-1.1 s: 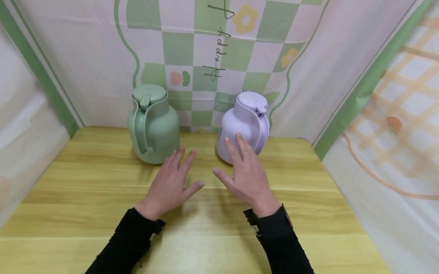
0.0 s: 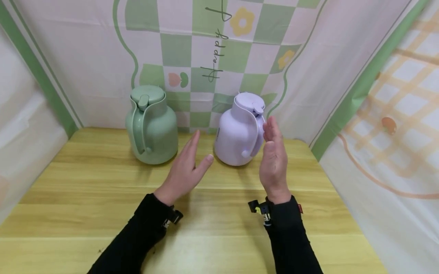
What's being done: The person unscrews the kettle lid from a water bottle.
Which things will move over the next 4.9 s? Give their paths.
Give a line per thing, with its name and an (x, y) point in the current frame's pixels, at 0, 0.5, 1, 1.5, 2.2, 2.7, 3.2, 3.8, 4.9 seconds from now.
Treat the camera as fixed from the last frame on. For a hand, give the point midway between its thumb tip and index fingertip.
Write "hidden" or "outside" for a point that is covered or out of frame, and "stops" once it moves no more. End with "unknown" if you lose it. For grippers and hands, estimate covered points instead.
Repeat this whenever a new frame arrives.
left hand: (214, 140) (217, 130) (216, 124) (219, 117) (223, 117) (227, 119) (229, 121) (235, 125) (233, 133)
right hand: (279, 130) (290, 121) (293, 117) (290, 113) (281, 114) (272, 118) (271, 121) (264, 121) (256, 137)

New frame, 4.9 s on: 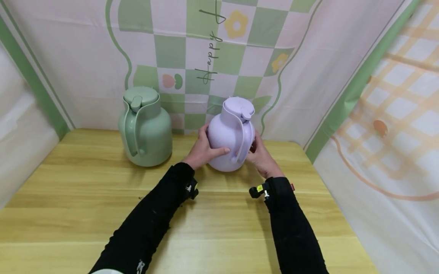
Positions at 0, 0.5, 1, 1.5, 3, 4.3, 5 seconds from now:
purple kettle: (230, 137) (228, 138) (224, 140) (220, 143) (208, 153) (205, 162) (205, 163)
purple kettle lid: (239, 107) (236, 107) (231, 108) (227, 110) (215, 117) (212, 126) (211, 128)
left hand: (227, 135) (226, 133) (222, 135) (218, 137) (206, 146) (203, 156) (203, 159)
right hand: (251, 139) (248, 141) (243, 143) (241, 144) (233, 153) (231, 164) (230, 166)

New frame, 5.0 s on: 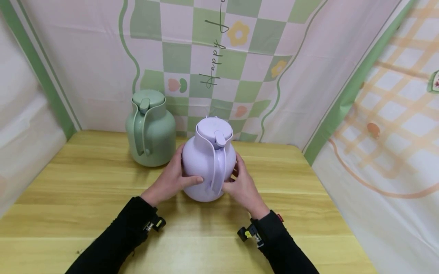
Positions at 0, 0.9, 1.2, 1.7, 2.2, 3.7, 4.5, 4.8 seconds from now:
right hand: (232, 165) (232, 165) (232, 165) (236, 165) (247, 158) (215, 171) (217, 178) (218, 178)

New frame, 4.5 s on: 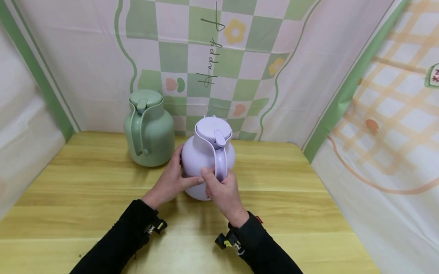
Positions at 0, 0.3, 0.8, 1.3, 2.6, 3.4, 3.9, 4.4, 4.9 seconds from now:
left hand: (205, 159) (205, 159) (196, 151) (202, 128) (245, 131) (243, 137) stops

